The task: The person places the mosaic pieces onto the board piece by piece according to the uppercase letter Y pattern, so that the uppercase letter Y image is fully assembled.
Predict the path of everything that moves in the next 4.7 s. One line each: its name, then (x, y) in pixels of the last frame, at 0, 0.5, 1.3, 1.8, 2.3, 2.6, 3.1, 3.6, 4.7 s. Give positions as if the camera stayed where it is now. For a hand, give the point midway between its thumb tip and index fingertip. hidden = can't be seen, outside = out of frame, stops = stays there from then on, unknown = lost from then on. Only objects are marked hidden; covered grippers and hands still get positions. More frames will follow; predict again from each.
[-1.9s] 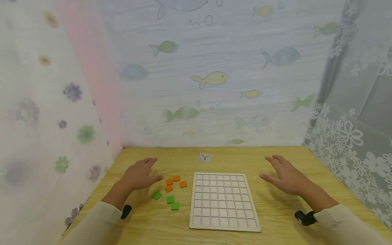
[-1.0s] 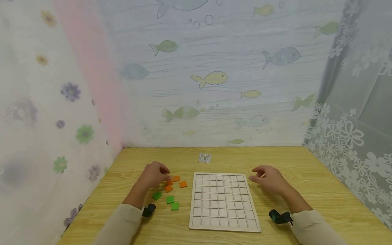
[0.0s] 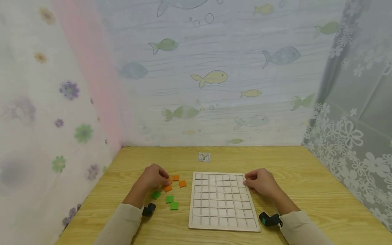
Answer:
orange square mosaic tile: (170, 182) (170, 181) (171, 181) (176, 177) (184, 177) (188, 176) (195, 179) (200, 181) (203, 183)
left hand: (168, 181) (168, 181) (169, 178) (174, 175) (182, 176) (185, 175) (193, 177) (197, 179) (200, 181)

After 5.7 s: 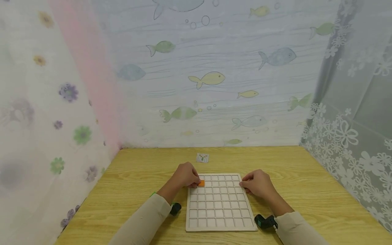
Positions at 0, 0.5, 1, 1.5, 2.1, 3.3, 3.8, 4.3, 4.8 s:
left hand: (199, 182) (198, 181) (197, 179) (190, 174) (178, 169) (173, 177) stops

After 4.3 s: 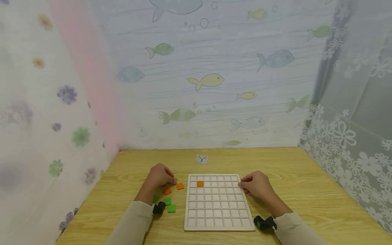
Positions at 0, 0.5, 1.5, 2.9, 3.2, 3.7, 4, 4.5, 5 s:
orange square mosaic tile: (175, 180) (174, 181) (180, 179) (194, 182) (196, 185) (199, 186) (201, 186) (204, 187) (206, 189)
left hand: (173, 180) (172, 180) (178, 177) (191, 180) (193, 182) (196, 183) (199, 184) (201, 185) (204, 187)

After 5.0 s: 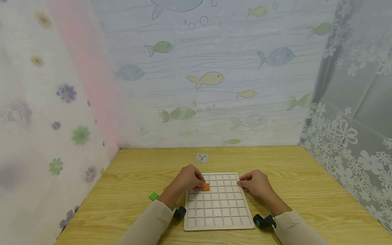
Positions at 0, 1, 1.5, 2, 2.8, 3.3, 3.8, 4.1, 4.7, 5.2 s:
left hand: (204, 185) (204, 187) (204, 187) (204, 187) (193, 178) (186, 173) (183, 179) (182, 180) stops

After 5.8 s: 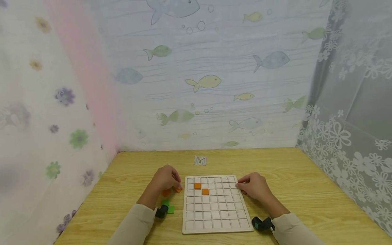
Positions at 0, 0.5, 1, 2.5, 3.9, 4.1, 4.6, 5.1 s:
orange square mosaic tile: (179, 189) (179, 186) (187, 181) (209, 186) (220, 191) stops
left hand: (179, 184) (179, 181) (186, 179) (206, 182) (217, 187) stops

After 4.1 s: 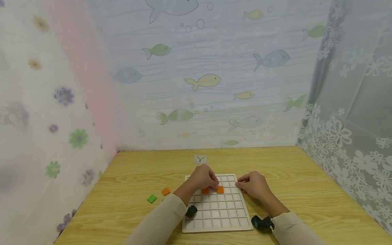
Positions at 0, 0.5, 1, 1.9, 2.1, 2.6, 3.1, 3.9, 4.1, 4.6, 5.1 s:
left hand: (217, 186) (217, 186) (216, 186) (216, 184) (215, 185) (211, 185) (199, 182) (173, 175) (170, 178) (165, 185) (164, 189)

